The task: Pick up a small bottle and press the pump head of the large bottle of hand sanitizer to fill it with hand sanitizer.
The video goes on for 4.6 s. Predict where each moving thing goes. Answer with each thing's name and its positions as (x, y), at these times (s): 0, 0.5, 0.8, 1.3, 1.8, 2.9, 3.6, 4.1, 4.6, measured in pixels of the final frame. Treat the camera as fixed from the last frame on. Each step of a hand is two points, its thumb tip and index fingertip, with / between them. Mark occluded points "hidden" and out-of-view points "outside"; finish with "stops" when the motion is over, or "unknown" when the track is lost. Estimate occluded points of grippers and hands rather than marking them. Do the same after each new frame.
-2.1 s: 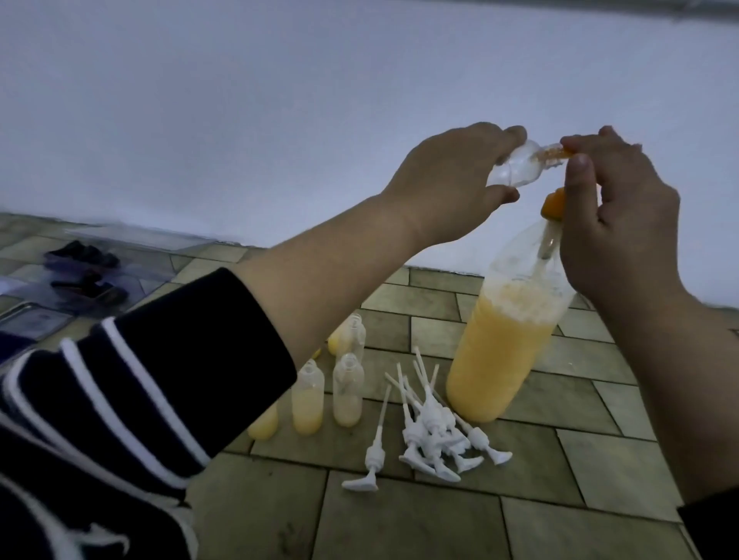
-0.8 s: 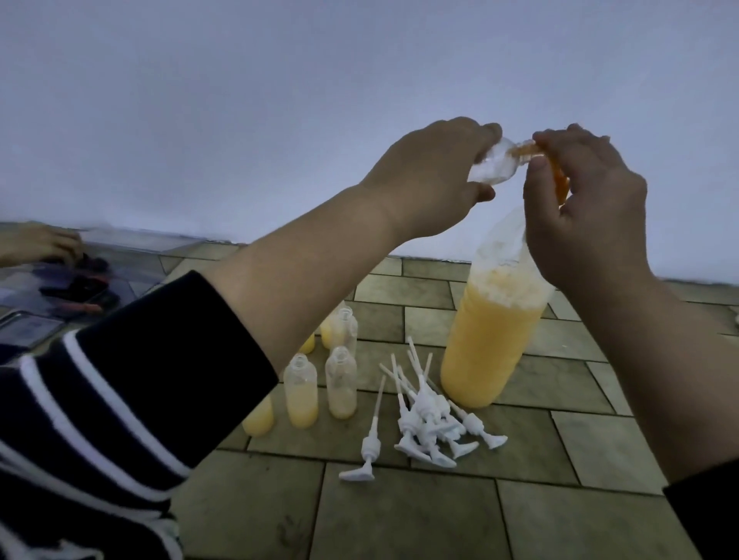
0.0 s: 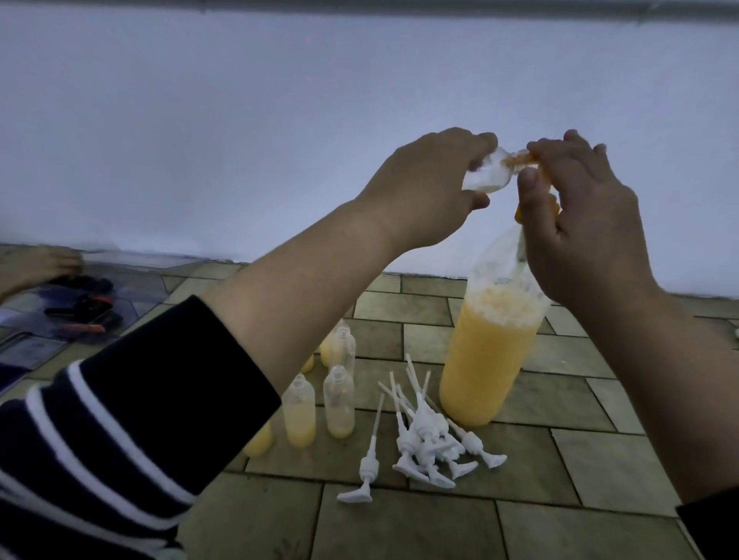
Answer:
small clear plastic bottle: (480, 176) (477, 178) (476, 192) (475, 192) (479, 192) (480, 185) (474, 180) (289, 313) (287, 365)
left hand: (486, 187)/(484, 158) (481, 189)/(479, 160) (480, 203)/(479, 177) (478, 201)/(476, 172) (479, 201)/(484, 159) (480, 192)/(480, 169) (488, 193)/(483, 159) (314, 310)/(292, 274) (305, 359)/(297, 332)
right hand: (538, 166)/(533, 145) (534, 163)/(528, 143) (524, 187)/(524, 157) (515, 181)/(521, 158) (527, 176)/(518, 164) (543, 159)/(516, 171) (526, 153)/(528, 135) (518, 179)/(535, 137) (522, 181)/(535, 138)

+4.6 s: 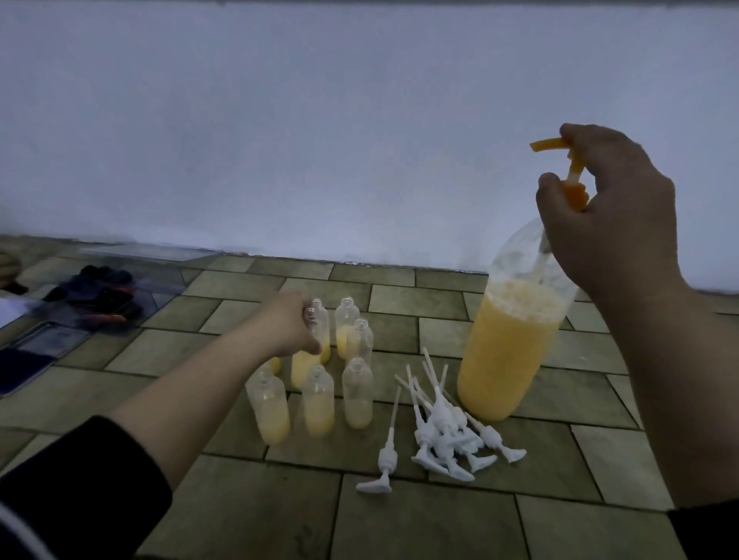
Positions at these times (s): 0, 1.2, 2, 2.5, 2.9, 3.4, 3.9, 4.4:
small clear plastic bottle: (358, 394) hidden (373, 290) (439, 185) (494, 170) (501, 167) (510, 161) (515, 157)
left hand: (323, 350)/(315, 323) (384, 380)/(380, 354) (388, 242)/(394, 254) (457, 194)/(448, 168) (499, 190)/(497, 151) (498, 180)/(510, 132) (509, 171)/(522, 125) (510, 169)/(526, 125)
right hand: (552, 170)/(566, 125) (566, 165)/(567, 124) (565, 155)/(568, 125) (566, 158)/(563, 130) (565, 159)/(564, 131) (562, 154)/(558, 140) (569, 146)/(561, 131) (577, 138)/(566, 126)

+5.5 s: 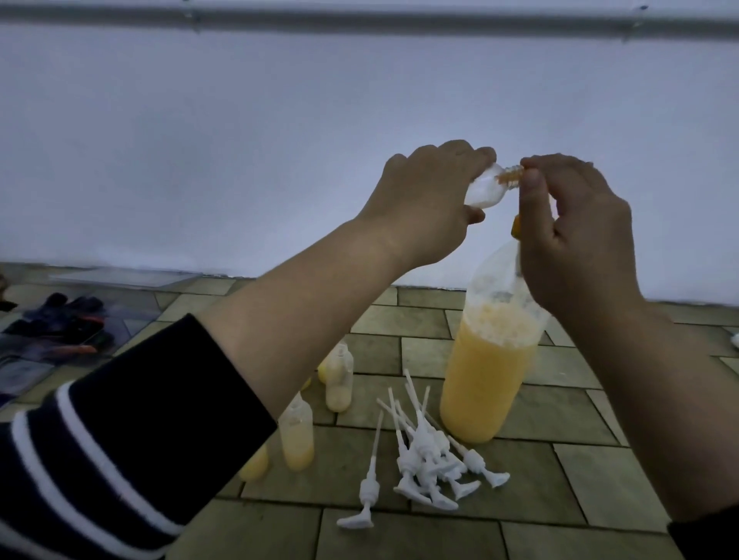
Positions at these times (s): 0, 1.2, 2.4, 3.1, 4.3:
small clear plastic bottle: (480, 189) (481, 204) (475, 209) (480, 201) (415, 253)
left hand: (479, 200)/(493, 157) (478, 213)/(490, 174) (470, 215)/(483, 182) (476, 209)/(489, 174) (451, 255)/(433, 214)
right hand: (540, 169)/(528, 159) (529, 200)/(526, 177) (516, 197)/(517, 174) (529, 186)/(527, 168) (540, 176)/(524, 156)

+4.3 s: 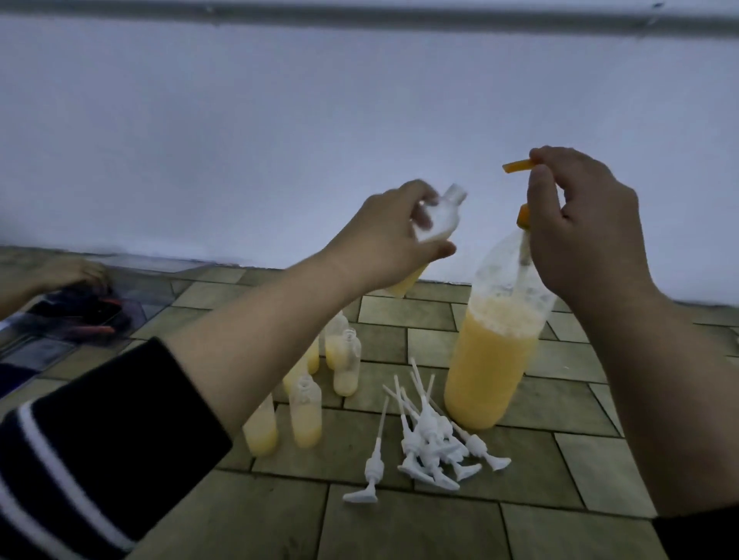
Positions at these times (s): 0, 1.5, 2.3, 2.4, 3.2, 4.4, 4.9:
small clear plastic bottle: (426, 237) (349, 404) stops
small clear plastic bottle: (346, 363) hidden (385, 246) (403, 227) (474, 191) (488, 196) (487, 198)
left hand: (460, 241)/(444, 203) (368, 353)/(348, 331) (386, 216)/(379, 223) (400, 186)/(403, 203) (495, 210)/(483, 161) (492, 206)/(499, 164) (490, 210)/(496, 166)
right hand: (548, 166)/(533, 148) (553, 162)/(528, 153) (554, 156)/(535, 150) (550, 162)/(536, 151) (537, 174)/(532, 154) (540, 186)/(537, 167) (545, 189)/(535, 170)

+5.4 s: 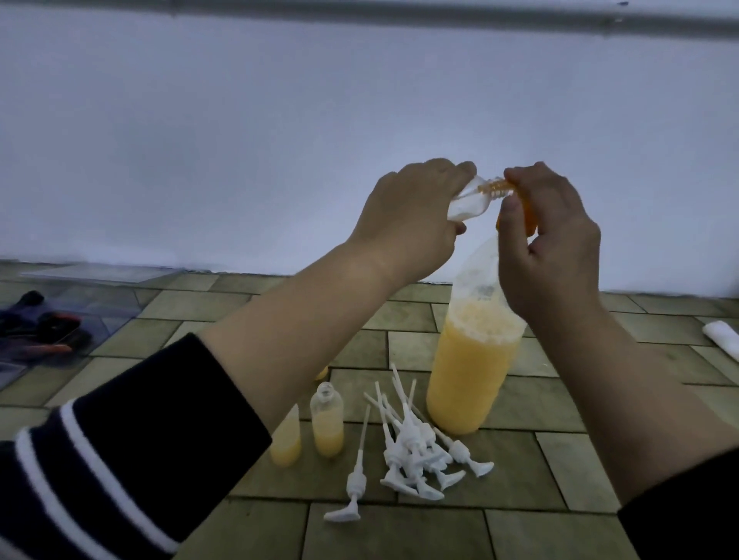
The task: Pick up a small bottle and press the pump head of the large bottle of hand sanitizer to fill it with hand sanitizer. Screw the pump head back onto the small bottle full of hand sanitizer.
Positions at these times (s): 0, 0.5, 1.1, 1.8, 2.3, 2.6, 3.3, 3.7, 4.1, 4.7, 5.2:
small clear plastic bottle: (464, 202) (465, 200) (463, 203) (469, 190) (467, 192) (465, 195) (466, 200) (467, 191) (369, 264) (330, 363) (327, 371)
left hand: (461, 217)/(472, 170) (462, 215)/(469, 168) (458, 216)/(470, 166) (465, 202)/(473, 163) (464, 204)/(470, 166) (462, 206)/(463, 174) (466, 212)/(469, 173) (468, 203)/(471, 157) (403, 263)/(384, 231) (341, 373)/(342, 337) (331, 375)/(337, 349)
right hand: (517, 193)/(509, 172) (515, 185)/(509, 167) (513, 185)/(504, 167) (521, 168)/(512, 155) (515, 175)/(507, 160) (508, 177)/(503, 163) (510, 182)/(503, 169) (526, 160)/(504, 161) (517, 176)/(517, 141) (497, 325)/(516, 270) (478, 393)/(516, 339)

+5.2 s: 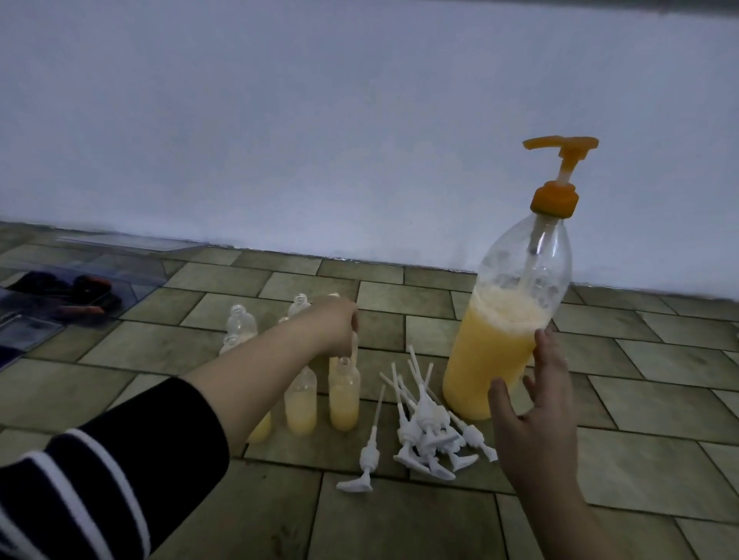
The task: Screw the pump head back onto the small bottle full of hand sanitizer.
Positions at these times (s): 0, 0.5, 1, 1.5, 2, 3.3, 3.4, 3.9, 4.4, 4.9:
small clear plastic bottle: (260, 427) (260, 427) (247, 400) (247, 383) (272, 385) (289, 358) (285, 357) (287, 356) (278, 362) (247, 413)
small white pump head with tube: hidden hidden (425, 405) (381, 365) (430, 358) (332, 301) (330, 302) (342, 316) (326, 317) (251, 388)
left hand: (349, 351)/(356, 326) (239, 327)/(234, 318) (276, 424)/(248, 393) (277, 405)/(265, 366) (299, 408)/(292, 364) (293, 413)/(322, 347) (290, 408)/(317, 342) (309, 386)/(306, 332) (316, 378)/(300, 338) (272, 435)/(254, 395)
right hand: (498, 377)/(542, 325) (438, 421)/(452, 398) (411, 430)/(427, 424) (377, 386)/(378, 354) (428, 370)/(423, 349) (341, 296)/(334, 283) (339, 307)/(333, 294) (318, 325)/(336, 327) (321, 319)/(319, 303) (367, 445)/(337, 435)

